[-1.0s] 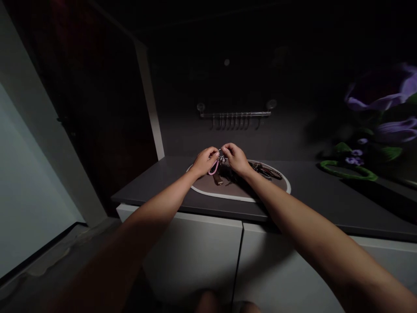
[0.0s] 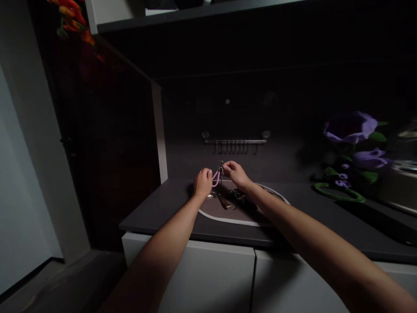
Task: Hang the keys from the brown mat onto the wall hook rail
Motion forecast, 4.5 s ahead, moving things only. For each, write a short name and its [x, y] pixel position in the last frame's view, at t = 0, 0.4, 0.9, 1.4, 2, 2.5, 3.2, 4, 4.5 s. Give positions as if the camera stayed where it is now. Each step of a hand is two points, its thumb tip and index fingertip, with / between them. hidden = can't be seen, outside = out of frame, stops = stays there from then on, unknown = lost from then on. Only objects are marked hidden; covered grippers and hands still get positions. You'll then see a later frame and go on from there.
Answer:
keys with pink loop strap: [218, 177] [215, 159] [212, 158] [213, 160] stops
left hand: [210, 171]/[212, 174] [203, 170]/[205, 174] [203, 170]/[205, 174] [205, 171]/[207, 175] [208, 176]/[210, 179] [218, 190]/[219, 191] [216, 189]/[217, 190] [218, 177]/[217, 178] [219, 176]/[217, 176]
right hand: [222, 165]/[224, 167] [220, 152]/[220, 153] [217, 151]/[216, 151] [218, 154]/[218, 155] [217, 163]/[218, 163] [224, 187]/[222, 188] [223, 190]/[221, 190] [224, 181]/[221, 180] [222, 180]/[221, 181]

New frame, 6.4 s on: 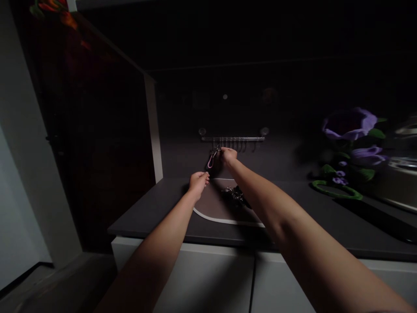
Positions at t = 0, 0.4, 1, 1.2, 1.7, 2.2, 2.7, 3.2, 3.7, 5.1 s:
dark key bunch: hidden hidden [235, 195] [235, 195] [235, 195] [232, 197] [230, 190] [230, 190] [233, 189] [224, 157]
left hand: [208, 172]/[209, 176] [208, 173]/[209, 176] [211, 174]/[212, 176] [217, 173]/[218, 173] [228, 187]/[225, 190] [227, 191]/[226, 192] [228, 180]/[225, 181] [227, 179]/[224, 179] [228, 178]/[226, 179] [213, 175]/[214, 179]
right hand: [220, 147]/[219, 148] [221, 150]/[220, 151] [230, 154]/[229, 154] [236, 157]/[234, 157] [235, 182]/[231, 182] [232, 185]/[228, 184] [232, 185]/[226, 182] [230, 182]/[227, 182] [232, 180]/[230, 181] [225, 146]/[224, 148]

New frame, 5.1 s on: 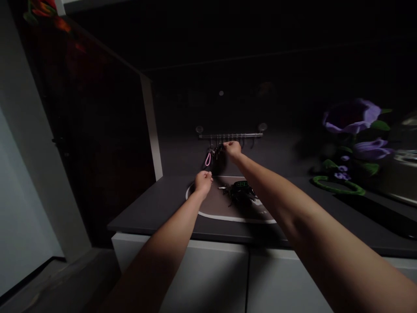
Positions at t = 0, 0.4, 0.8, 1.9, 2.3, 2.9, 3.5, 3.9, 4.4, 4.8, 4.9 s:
silver key bunch: [229, 191] [229, 191] [229, 191] [229, 191] [229, 191] [227, 192] [223, 186] [223, 184] [225, 183] stops
left hand: [210, 173]/[211, 176] [210, 172]/[211, 176] [210, 172]/[211, 176] [219, 180]/[220, 180] [223, 186]/[226, 186] [223, 187]/[226, 188] [220, 176]/[223, 176] stops
right hand: [222, 143]/[221, 145] [222, 144]/[221, 146] [222, 146]/[222, 148] [228, 167]/[226, 168] [233, 182]/[230, 181] [232, 183]/[229, 182] [228, 181]/[225, 178] [225, 180]/[223, 176] [226, 177]/[227, 176] [228, 175]/[229, 175] [229, 174]/[231, 174]

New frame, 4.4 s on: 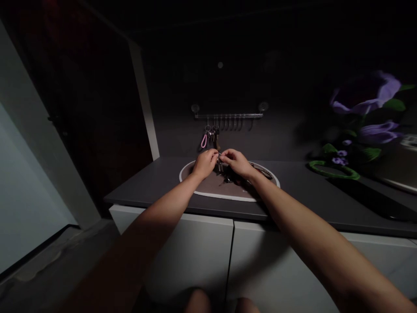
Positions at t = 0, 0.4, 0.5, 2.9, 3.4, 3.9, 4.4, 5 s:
silver key bunch: [219, 163] [220, 163] [221, 161] [220, 139] [220, 135] stops
left hand: [217, 155]/[218, 154] [216, 154]/[218, 154] [215, 154]/[217, 155] [214, 157]/[216, 159] [217, 162]/[219, 161] [219, 167]/[220, 166] [219, 167]/[220, 169] [220, 162]/[221, 163]
right hand: [220, 157]/[221, 157] [222, 156]/[224, 156] [223, 155]/[225, 155] [222, 133]/[222, 133] [228, 150]/[226, 149] [229, 163]/[227, 163] [227, 164]/[225, 164] [227, 164]/[224, 162]

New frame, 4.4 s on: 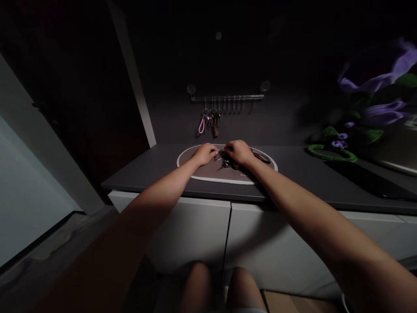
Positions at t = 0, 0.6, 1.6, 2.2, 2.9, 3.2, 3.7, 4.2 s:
small metal key set: [220, 156] [220, 151] [220, 147] [225, 143] [226, 117] stops
left hand: [218, 152]/[218, 155] [219, 147]/[220, 148] [221, 143]/[220, 143] [219, 144]/[220, 144] [216, 146]/[218, 149] stops
right hand: [226, 149]/[224, 149] [225, 148]/[223, 147] [223, 143]/[222, 144] [227, 138]/[227, 139] [229, 109]/[229, 109] [228, 109]/[228, 108] [227, 112]/[227, 111] [227, 115]/[228, 113]

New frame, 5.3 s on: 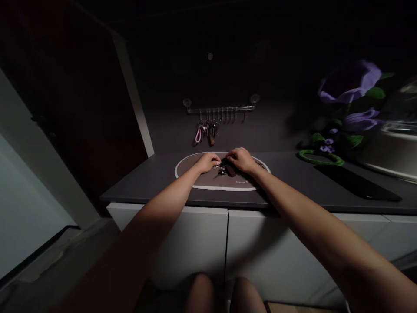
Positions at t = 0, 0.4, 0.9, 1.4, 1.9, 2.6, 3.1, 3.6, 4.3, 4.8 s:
key with black fob: [225, 162] [224, 162] [220, 160] [219, 159] [221, 154] [224, 133] [224, 123] [222, 126] stops
left hand: [220, 163]/[222, 163] [219, 160]/[220, 161] [219, 153]/[219, 154] [221, 151]/[219, 153] [219, 150]/[218, 151] [217, 153]/[217, 156] stops
right hand: [228, 158]/[225, 158] [228, 158]/[225, 158] [225, 155]/[222, 156] [222, 154]/[222, 156] [225, 150]/[224, 151] [226, 131]/[226, 133] [226, 117]/[226, 119] [225, 118]/[224, 120] unknown

